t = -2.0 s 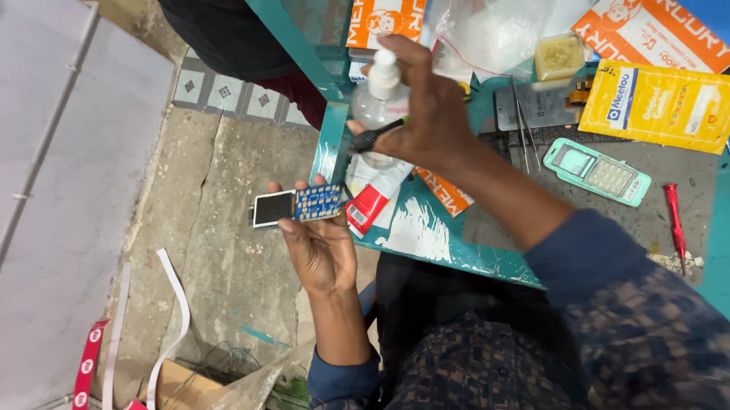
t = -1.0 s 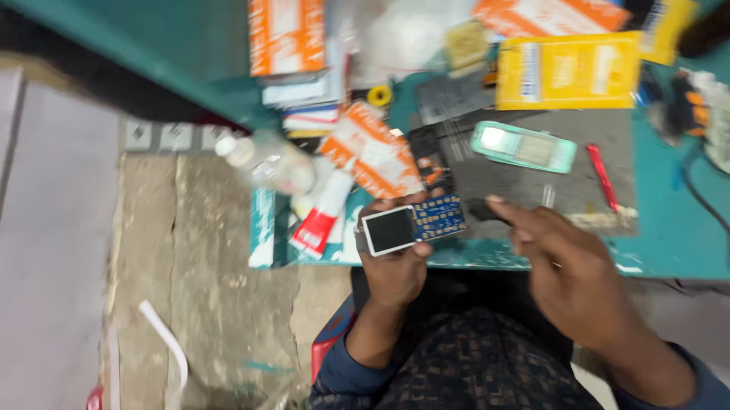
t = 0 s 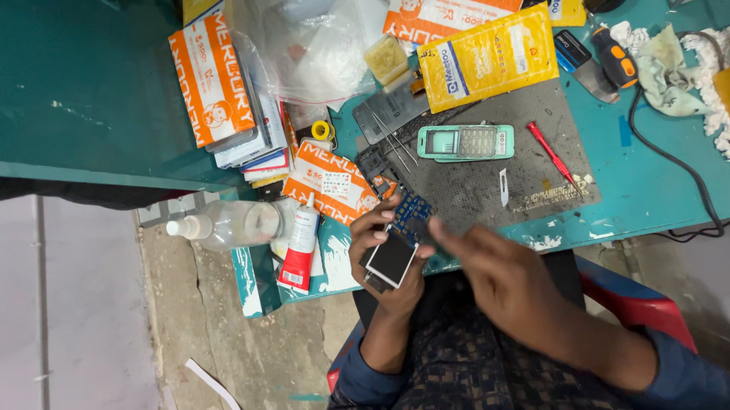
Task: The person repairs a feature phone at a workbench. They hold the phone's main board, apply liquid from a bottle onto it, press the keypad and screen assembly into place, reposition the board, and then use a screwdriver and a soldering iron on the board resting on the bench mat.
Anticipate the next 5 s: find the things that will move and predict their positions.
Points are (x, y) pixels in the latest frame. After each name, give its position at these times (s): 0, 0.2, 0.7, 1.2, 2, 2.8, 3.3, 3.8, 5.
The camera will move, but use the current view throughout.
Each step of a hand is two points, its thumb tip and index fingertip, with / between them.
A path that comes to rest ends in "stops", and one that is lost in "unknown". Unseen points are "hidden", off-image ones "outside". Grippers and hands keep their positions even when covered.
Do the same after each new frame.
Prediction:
blue phone circuit board with screen: (400, 240) (403, 236) (408, 241) (403, 246) (390, 222) (388, 224) (373, 233) (377, 248) (381, 256)
green and black toothbrush: (439, 236) (436, 235) (429, 232) (422, 229) hidden hidden hidden hidden hidden
left hand: (437, 251)/(383, 235) (436, 250)/(391, 231) (443, 248)/(394, 233) (436, 266)/(387, 232) (400, 241)/(374, 194) (416, 234)/(373, 202) (410, 236)/(358, 221) (411, 239)/(356, 235) (421, 257)/(355, 241)
right hand: (465, 258)/(435, 217) (464, 250)/(432, 208) (468, 243)/(441, 202) (448, 254)/(415, 216) (458, 237)/(419, 205) (452, 242)/(417, 204) (427, 250)/(394, 216) (431, 248)/(406, 217) (451, 257)/(422, 225)

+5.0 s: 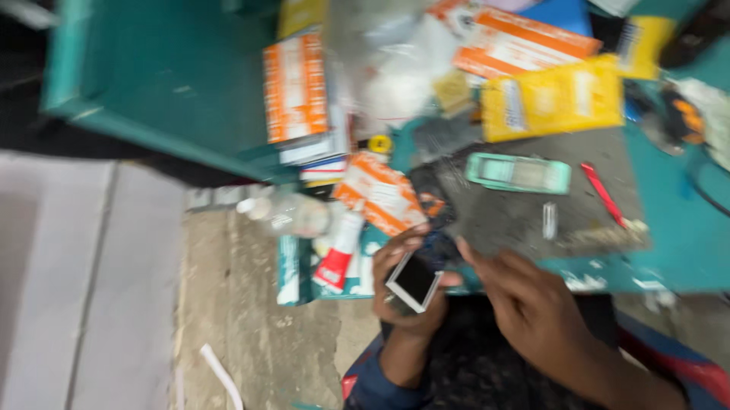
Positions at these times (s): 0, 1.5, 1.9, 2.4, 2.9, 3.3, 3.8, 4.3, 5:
blue phone circuit board with screen: (423, 269) (431, 268) (402, 265) (398, 227) (426, 243) (422, 240) (420, 243) (420, 248) (409, 254)
green and black toothbrush: hidden hidden (502, 279) (505, 229) (511, 272) (522, 288) (523, 284) (511, 287) (518, 287)
left hand: (462, 277)/(401, 250) (466, 286)/(412, 248) (430, 288)/(383, 247) (393, 245)/(364, 204) (410, 266)/(412, 205) (402, 258)/(411, 202) (410, 268)/(403, 205) (413, 278)/(394, 211) (409, 280)/(390, 214)
right hand: (490, 283)/(467, 247) (472, 290)/(449, 247) (484, 287)/(459, 243) (513, 245)/(488, 206) (484, 283)/(455, 261) (500, 304)/(462, 283) (495, 292)/(464, 268) (489, 297)/(460, 270) (490, 292)/(460, 264)

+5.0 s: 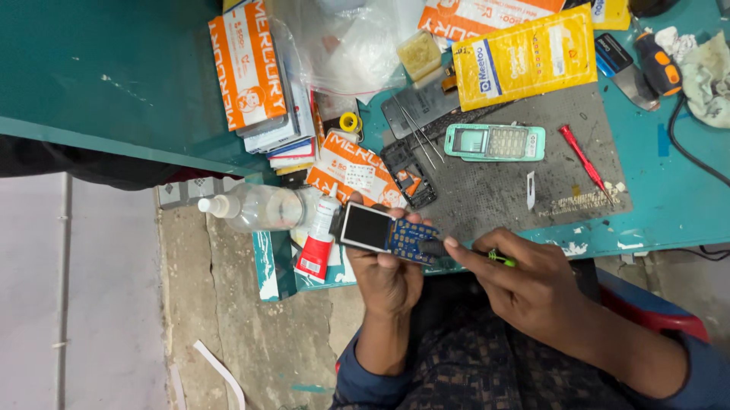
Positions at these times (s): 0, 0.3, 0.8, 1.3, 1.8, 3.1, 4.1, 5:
blue phone circuit board with screen: (388, 235) (397, 235) (381, 225) (399, 230) (397, 242) (419, 215) (418, 193) (405, 223)
green and black toothbrush: (501, 259) (508, 258) (526, 237) (498, 264) (498, 240) (494, 252) (481, 215) (499, 215)
left hand: (390, 263)/(366, 194) (397, 267)/(374, 197) (372, 252)/(353, 188) (394, 262)/(375, 194) (387, 274)/(366, 199) (410, 227)/(396, 185) (396, 200)/(395, 165) (401, 241)/(337, 196)
right hand: (474, 265)/(441, 242) (479, 263)/(449, 235) (499, 240)/(472, 212) (481, 267)/(444, 244) (480, 252)/(445, 224) (465, 263)/(472, 222) (489, 231)/(483, 202) (502, 221)/(500, 188)

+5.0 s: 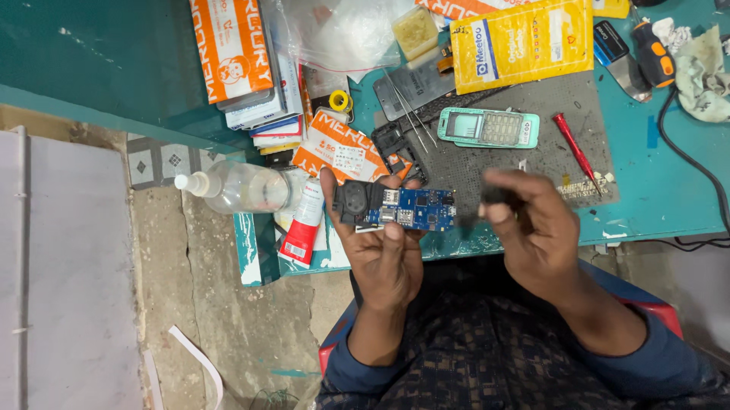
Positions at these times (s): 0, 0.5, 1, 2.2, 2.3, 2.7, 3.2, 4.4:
blue phone circuit board with screen: (396, 206) (417, 248) (440, 266) (228, 271) (205, 283) (210, 276) (303, 201) (303, 204)
clear plastic spray bottle: (238, 188) (238, 188) (238, 188) (238, 188) (238, 188) (250, 154) (403, 187) (393, 193)
green and black toothbrush: (490, 200) (488, 217) (461, 220) (288, 171) (319, 159) (276, 149) (519, 150) (508, 139)
left hand: (392, 225)/(325, 176) (438, 275)/(341, 261) (445, 290)/(442, 244) (209, 301)/(200, 254) (189, 313)/(181, 263) (192, 308)/(169, 264) (290, 226)/(241, 201) (289, 232)/(239, 205)
right hand: (493, 207)/(494, 173) (490, 226)/(489, 204) (492, 225)/(489, 203) (273, 220)/(256, 164) (247, 228)/(200, 169) (237, 188)/(218, 128) (387, 205)/(358, 154) (379, 219)/(355, 162)

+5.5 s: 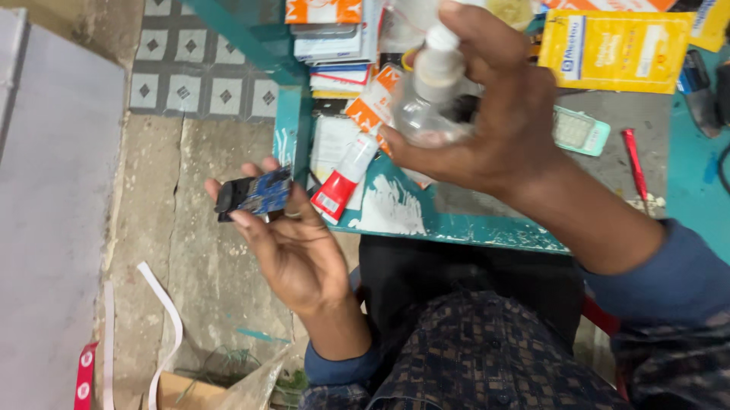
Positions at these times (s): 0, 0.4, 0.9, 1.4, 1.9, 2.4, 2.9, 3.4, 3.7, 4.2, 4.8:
blue phone circuit board with screen: (254, 195) (247, 210) (270, 202) (509, 171) (525, 252) (541, 266) (512, 253) (524, 270) (536, 270) (447, 170) (486, 182)
clear plastic spray bottle: (433, 97) (291, 99) (308, 118) stops
green and black toothbrush: (473, 108) (355, 101) (510, 109) (630, 214) (545, 208) (546, 206) (537, 203) (530, 210) (530, 214) (564, 228) (553, 212)
left hand: (235, 222)/(208, 182) (228, 236)/(208, 200) (254, 226)/(230, 181) (510, 186)/(449, 121) (529, 270)/(523, 222) (519, 301)/(544, 243) (484, 287)/(511, 229) (513, 326)/(519, 254) (525, 337)/(534, 254) (462, 184)/(380, 137) (482, 190)/(425, 128)
right hand: (387, 135)/(452, 26) (272, 130)/(274, 42) (408, 118)/(435, 47) (629, 226)/(642, 198) (596, 229)/(613, 206) (588, 234)/(601, 212) (569, 224)/(578, 203) (565, 233)/(573, 213) (576, 233)/(582, 215) (604, 233)/(603, 211) (559, 229)/(571, 209)

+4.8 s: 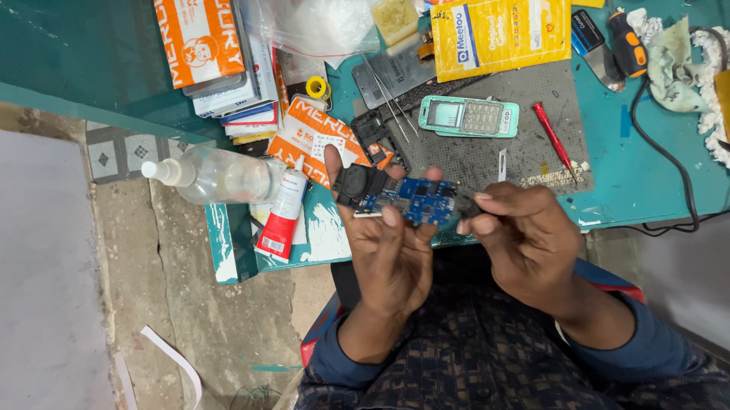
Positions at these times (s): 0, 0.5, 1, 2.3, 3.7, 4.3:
blue phone circuit board with screen: (397, 196) (399, 194) (415, 265) (435, 265) (419, 259) (403, 234)
green and black toothbrush: (470, 207) (490, 185) (442, 195) (437, 202) (466, 222) (496, 236)
left hand: (388, 209)/(332, 155) (391, 208)/(335, 154) (459, 274)/(417, 237) (409, 335)/(431, 244) (396, 297)/(415, 237) (432, 248)/(343, 244)
right hand: (480, 223)/(485, 201) (481, 197)/(501, 178) (492, 211)/(502, 188) (488, 218)/(480, 198) (473, 221)/(464, 197) (497, 223)/(487, 198)

